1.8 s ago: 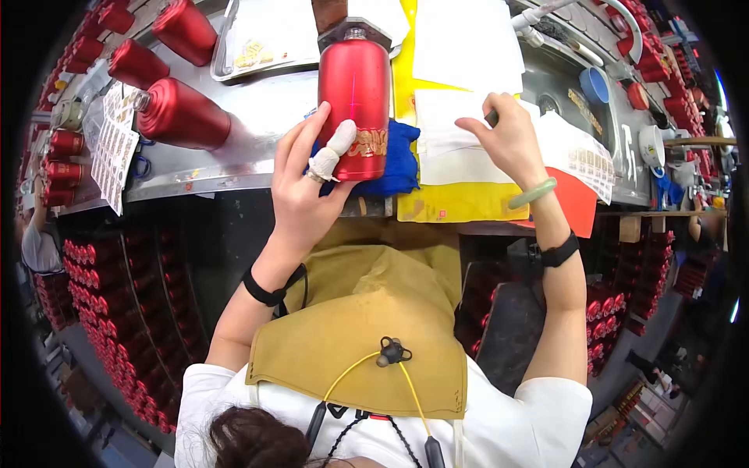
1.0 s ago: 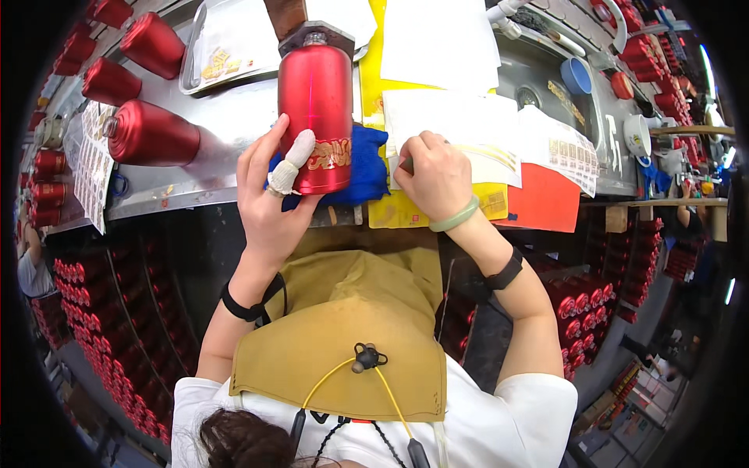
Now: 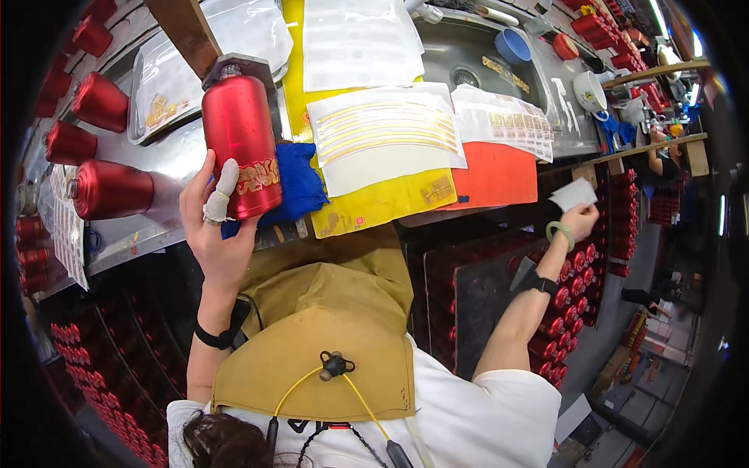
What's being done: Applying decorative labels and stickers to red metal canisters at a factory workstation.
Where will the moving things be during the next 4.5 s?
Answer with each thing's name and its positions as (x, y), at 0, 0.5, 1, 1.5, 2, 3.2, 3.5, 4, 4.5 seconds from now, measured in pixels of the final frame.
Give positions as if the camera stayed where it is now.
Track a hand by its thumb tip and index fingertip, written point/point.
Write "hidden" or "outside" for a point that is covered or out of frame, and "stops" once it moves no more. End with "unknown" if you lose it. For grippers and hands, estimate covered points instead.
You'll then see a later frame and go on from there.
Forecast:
thin gold strip sticker: hidden (343, 100) (336, 92) (265, 210) (263, 209) (282, 202) (273, 204) stops
black scraper card: (393, 98) (367, 90) (372, 97) (315, 204) (317, 197) (329, 192) (339, 185) stops
left hand: (250, 205)/(236, 160) (256, 206)/(237, 160) (265, 202)/(214, 154) (254, 215)/(215, 163) (243, 208)/(218, 164) (258, 216)/(267, 204) (248, 211)/(239, 204) stops
right hand: (580, 200)/(589, 202) (348, 100)/(354, 87) (348, 94)/(355, 96) (280, 203)/(292, 201) (278, 203)/(292, 199) (291, 200)/(303, 195) (303, 194)/(317, 191) stops

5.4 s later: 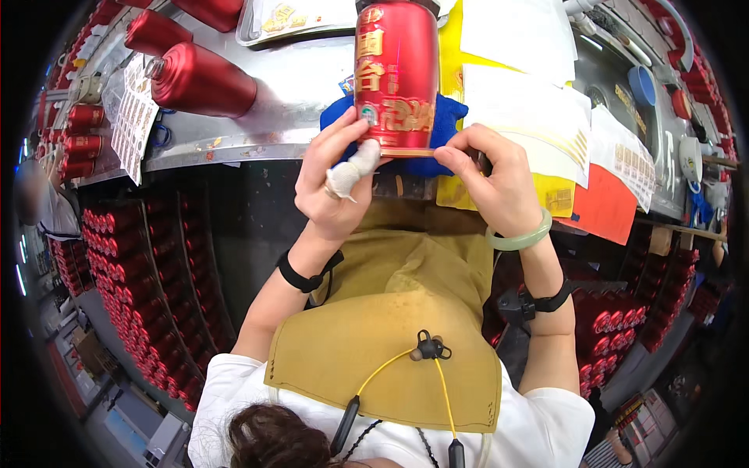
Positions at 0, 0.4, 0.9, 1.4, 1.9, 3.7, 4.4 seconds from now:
thin gold strip sticker: (406, 152) (415, 152) (413, 153) (407, 151) (410, 152) (386, 159) (392, 157)
square gold seal label: hidden hidden hidden hidden hidden (602, 119) (433, 73)
black scraper card: (481, 161) (480, 161) (478, 162) (476, 159) (473, 159) hidden (511, 68)
left hand: (377, 148)/(373, 130) (392, 149)/(402, 138) (387, 147)/(396, 142) (377, 145)/(381, 131) (386, 148)/(398, 141) (370, 150)/(356, 86) (406, 174)/(356, 59)
right hand: (440, 155)/(452, 157) (441, 153)/(451, 154) (437, 155)/(449, 155) (434, 152)/(447, 153) (435, 149)/(448, 150) (598, 120)/(599, 111) (451, 68)/(459, 59)

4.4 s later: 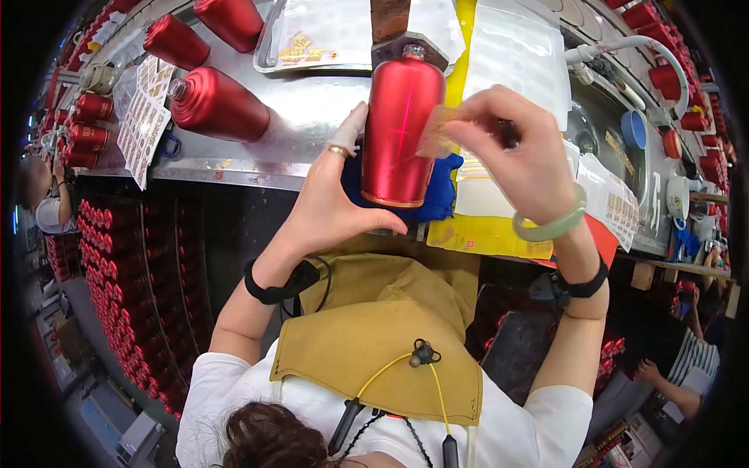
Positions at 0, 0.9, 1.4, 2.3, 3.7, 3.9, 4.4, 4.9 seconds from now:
square gold seal label: (437, 132) (412, 114) (410, 117) (411, 119) (410, 117) (414, 114) (411, 122) (411, 122)
black scraper card: (506, 132) (466, 110) (466, 111) (419, 194) (421, 91) (414, 43) (412, 75) (410, 105)
left hand: (403, 217)/(368, 107) (419, 141)/(386, 89) (401, 120)/(379, 84) (399, 116)/(379, 86) (414, 143)/(379, 89) (413, 141)/(374, 87) (309, 106)/(331, 91) (319, 91)/(363, 91)
right hand: (453, 129)/(461, 119) (411, 99)/(443, 91) (411, 98)/(440, 91) (422, 173)/(424, 154) (438, 89)/(434, 66) (439, 58)/(418, 29) (432, 106)/(412, 94) (425, 108)/(419, 93)

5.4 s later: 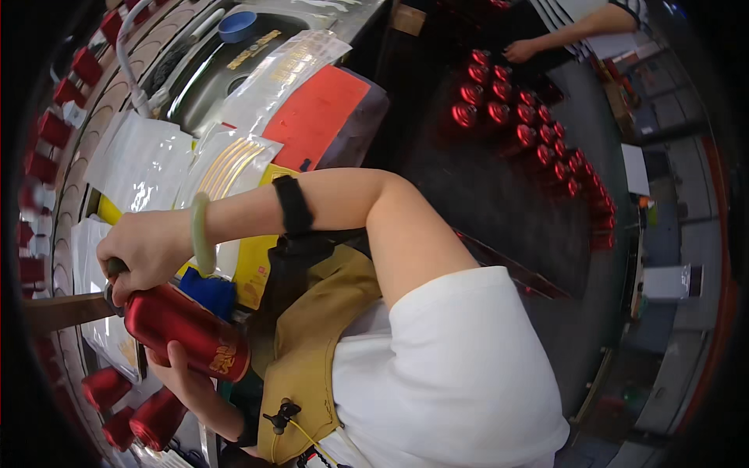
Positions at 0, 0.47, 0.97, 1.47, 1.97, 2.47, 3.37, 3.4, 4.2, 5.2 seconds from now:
red metal bottle: (187, 332) (448, 193) (551, 211) (549, 208) hidden hidden hidden hidden hidden hidden
red metal bottle: (158, 418) (158, 418) (149, 421) (142, 423) (186, 381) (171, 312) (166, 321) stops
black scraper card: (115, 267) hidden hidden hidden (234, 232) (171, 231) (116, 229) (117, 227) (116, 196) (118, 229)
large translucent white cover sheet: (103, 287) (103, 287) (103, 287) (103, 287) (103, 287) (103, 287) (97, 304) stops
left hand: (170, 341)/(153, 318) (181, 265)/(140, 236) unknown
right hand: (123, 308)/(124, 283) (485, 184)/(484, 184) (566, 206)/(568, 210) (559, 177)/(561, 171) (228, 261)/(195, 241) (165, 302)/(152, 264) (110, 250)/(118, 249) (111, 249)/(118, 247) (110, 214)/(113, 205) (126, 275)/(114, 250)

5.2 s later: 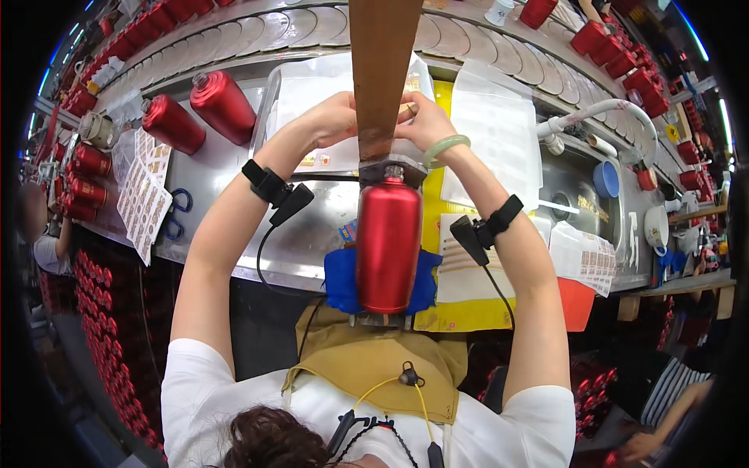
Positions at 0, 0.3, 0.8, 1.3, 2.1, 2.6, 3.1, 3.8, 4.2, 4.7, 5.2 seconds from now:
black scraper card: (427, 115) (417, 117) hidden hidden hidden hidden hidden hidden (467, 222) (508, 230) (446, 225)
large translucent white cover sheet: (342, 94) (339, 94) (336, 95) (339, 96) (326, 40) (483, 30) (656, 312) hidden hidden hidden hidden
gold Chinese character label: hidden hidden hidden hidden (344, 117) (364, 94) (312, 137) (367, 209) (406, 222) (457, 208) (402, 237)
left hand: (386, 116)/(390, 112) (382, 119)/(387, 114) (372, 107)/(377, 98) (362, 134)/(356, 125) (327, 110)/(292, 91) (363, 105)/(356, 93) (315, 154)/(312, 131) (371, 239)/(361, 182) (405, 269)/(366, 190) (376, 282)/(355, 227) (393, 299)/(359, 216)
right hand: (382, 135)/(397, 106) (398, 132)/(399, 116) (444, 153)/(440, 130) (405, 94)/(411, 97) (382, 12)/(377, 11) (563, 17)/(553, 4) (681, 342)/(686, 330) (612, 252)/(611, 244) (424, 216)/(422, 208) (463, 215)/(472, 209) (406, 226)/(417, 219)

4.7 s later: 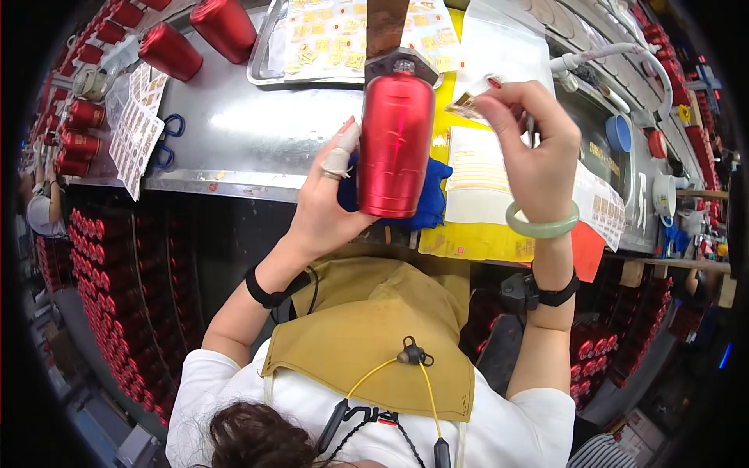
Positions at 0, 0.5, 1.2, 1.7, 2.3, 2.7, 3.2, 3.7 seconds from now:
black scraper card: (529, 124) (460, 122) (457, 106) (458, 103) (457, 131) (455, 94) (454, 91) (413, 90)
gold Chinese character label: (472, 102) (409, 139) (404, 136) (404, 135) (401, 141) stops
left hand: (379, 194)/(358, 123) (397, 208)/(363, 111) (407, 154)/(376, 101) (407, 154)/(376, 101) (394, 118)/(373, 89) (401, 123)/(373, 89) (402, 120)/(376, 88) (359, 69)/(376, 73)
right hand: (480, 104)/(489, 99) (415, 118)/(427, 116) (413, 94)/(416, 97) (419, 90)/(420, 89) (414, 117)/(431, 91) (412, 77)/(416, 86) (415, 75)/(414, 86) (424, 84)/(413, 68)

